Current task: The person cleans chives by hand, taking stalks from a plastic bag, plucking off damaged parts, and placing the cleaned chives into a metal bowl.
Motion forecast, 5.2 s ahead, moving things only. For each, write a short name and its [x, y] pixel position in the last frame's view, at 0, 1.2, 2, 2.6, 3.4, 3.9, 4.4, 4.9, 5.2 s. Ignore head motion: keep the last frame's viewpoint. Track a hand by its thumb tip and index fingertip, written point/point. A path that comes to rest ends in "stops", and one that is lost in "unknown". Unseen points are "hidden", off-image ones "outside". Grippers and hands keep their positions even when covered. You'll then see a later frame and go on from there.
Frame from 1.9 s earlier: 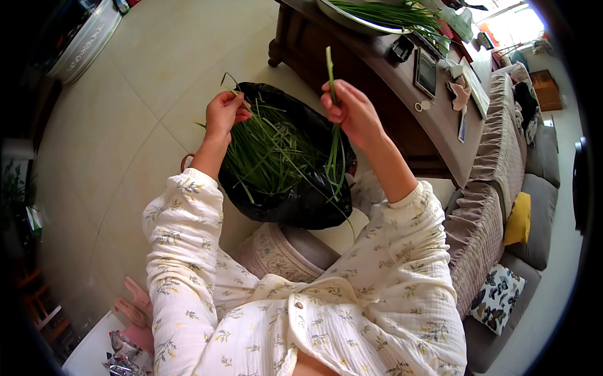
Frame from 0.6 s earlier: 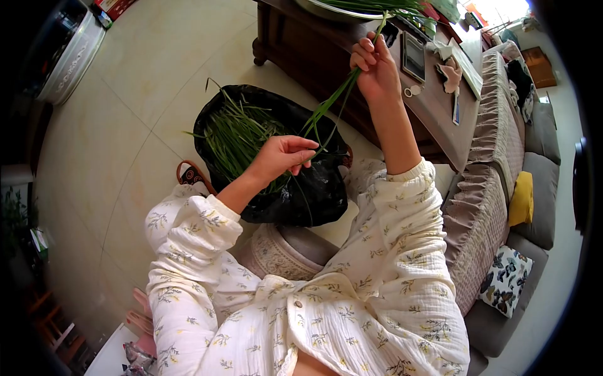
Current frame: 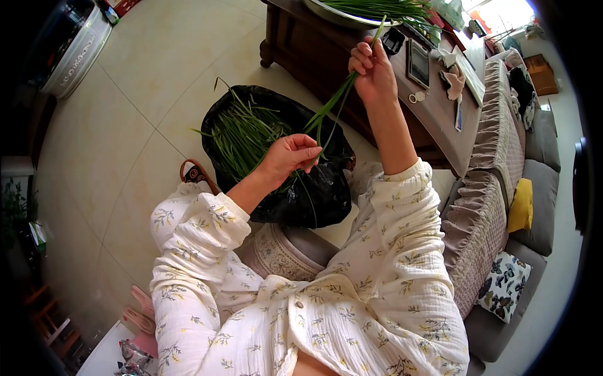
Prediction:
green chive stalk: [343, 90] [353, 85] [365, 85] [438, 29] [364, 5] hidden hidden hidden hidden
thin green chive leaf: hidden hidden hidden hidden hidden [286, 145] [284, 122] [288, 108] [290, 109]
left hand: [316, 148]/[317, 150] [301, 151]/[301, 145] [305, 154]/[304, 133] [290, 147]/[290, 148] [273, 148]/[272, 129] [273, 144]/[273, 141] [270, 112]/[271, 107] [264, 101]/[265, 95] [266, 100]/[265, 95]
right hand: [380, 40]/[369, 39] [396, 42]/[386, 40] [413, 41]/[399, 39] outside outside [295, 152]/[298, 149] [292, 130]/[297, 133] [296, 112]/[299, 117] [295, 116]/[298, 117]

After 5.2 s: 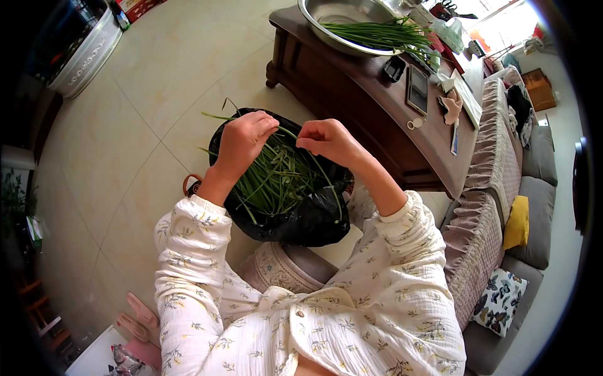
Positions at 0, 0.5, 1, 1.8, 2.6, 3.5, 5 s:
thin green chive leaf: [296, 137] [336, 126] [411, 16] hidden hidden hidden hidden
green chive stalk: hidden hidden hidden hidden [251, 153] [276, 151] [301, 181]
left hand: [275, 127]/[274, 123] [287, 140]/[288, 137] [312, 191]/[311, 190] [288, 185]/[286, 184] [238, 147]/[236, 147] [258, 128]/[256, 128] [287, 152]/[287, 155]
right hand: [301, 143]/[303, 144] [353, 85]/[351, 90] [424, 3]/[425, 1] [275, 83]/[272, 78] [256, 146]/[261, 143] [280, 124]/[285, 122] [293, 155]/[296, 158]

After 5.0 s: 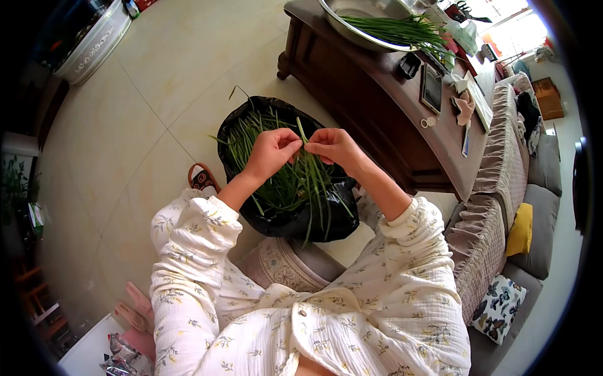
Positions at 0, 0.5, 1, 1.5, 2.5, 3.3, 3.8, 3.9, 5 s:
green chive stalk: [313, 174] [321, 175] [317, 175] [316, 181] [351, 129] [364, 116] [361, 115] [360, 113] [361, 110]
left hand: [300, 143]/[300, 146] [286, 141]/[283, 137] [300, 137]/[301, 137] [298, 134]/[303, 136] [314, 138]/[331, 145] [319, 165]/[332, 164] [317, 154]/[325, 158] [311, 146]/[322, 150] [303, 144]/[308, 150]
right hand: [306, 146]/[309, 149] [315, 150]/[318, 158] [304, 149]/[306, 156] [306, 146]/[303, 154] [378, 74]/[358, 73] [407, 68]/[392, 62] [402, 66]/[386, 62] [404, 67]/[391, 63] [422, 69]/[411, 62]

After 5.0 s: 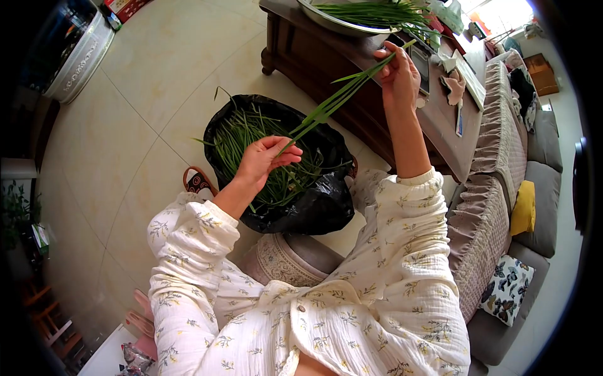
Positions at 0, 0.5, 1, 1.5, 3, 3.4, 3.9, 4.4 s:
green chive stalk: [341, 97] [359, 96] [368, 93] [446, 41] hidden hidden hidden hidden
green chive stalk: hidden hidden hidden hidden hidden [250, 139] [261, 131] [288, 156]
left hand: [285, 138]/[292, 143] [291, 172]/[286, 147] [299, 156]/[299, 157] [294, 170]/[291, 168] [227, 133]/[218, 133] [222, 137]/[216, 136] [235, 120]/[245, 117] [282, 135]/[286, 139]
right hand: [401, 48]/[389, 43] [423, 55]/[411, 48] [427, 57]/[415, 51] [516, 29]/[507, 16] [254, 130]/[255, 126] [248, 130]/[256, 125] [282, 104]/[274, 105] [292, 110]/[288, 118]

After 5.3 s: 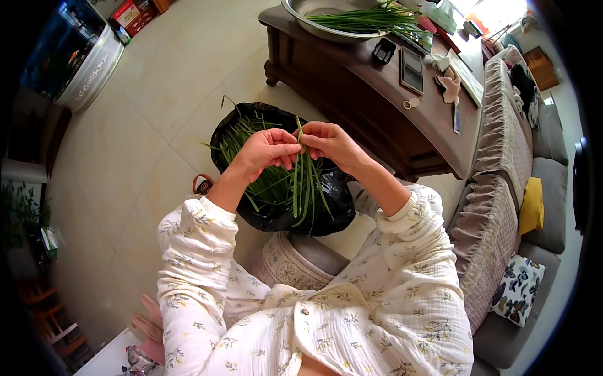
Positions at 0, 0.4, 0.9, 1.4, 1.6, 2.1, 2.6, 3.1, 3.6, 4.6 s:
green chive stalk: [303, 169] [321, 171] [324, 179] [309, 179] [307, 181] [308, 179] [305, 181] [309, 180] [316, 168] [342, 135]
left hand: [296, 146]/[296, 147] [296, 144]/[293, 146] [272, 138]/[270, 137] [292, 143]/[295, 141] [290, 142]/[294, 140] [288, 138]/[293, 137] [289, 142]/[295, 142] [288, 139]/[292, 142] [294, 158]/[297, 154] [318, 188]/[329, 194]
right hand: [303, 136]/[297, 140] [303, 141]/[306, 151] [303, 152]/[304, 161] [297, 151]/[296, 159] [295, 152]/[296, 160] [298, 147]/[293, 158] [296, 149]/[293, 159] [300, 144]/[292, 158] [313, 130]/[301, 144] [365, 82]/[348, 82]

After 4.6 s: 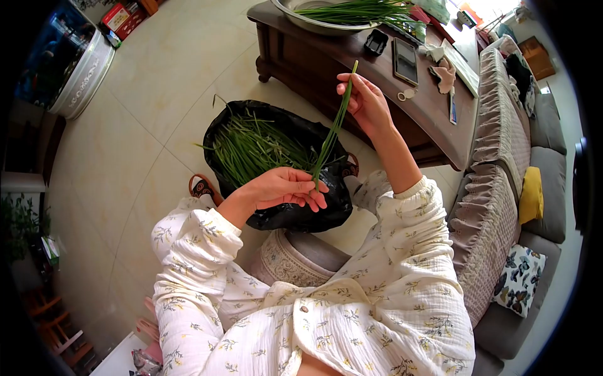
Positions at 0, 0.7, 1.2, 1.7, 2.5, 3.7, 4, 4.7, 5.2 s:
green chive stalk: [334, 130] [356, 96] [354, 102] outside hidden hidden hidden hidden hidden
green chive stalk: hidden hidden hidden hidden hidden [296, 130] [283, 148] [296, 139] [298, 139]
left hand: [312, 185]/[324, 191] [292, 153]/[300, 164] [290, 172]/[287, 163] [311, 185]/[309, 170] [246, 184]/[240, 176] [237, 131]/[254, 130] [263, 129]/[285, 136] [286, 156]/[304, 160] [292, 161]/[306, 164]
right hand: [357, 75]/[340, 76] [392, 70]/[381, 67] [394, 67]/[382, 64] outside [236, 133]/[241, 129] [317, 67]/[301, 67] [291, 95]/[282, 97] [309, 84]/[299, 84] [312, 83]/[302, 83]

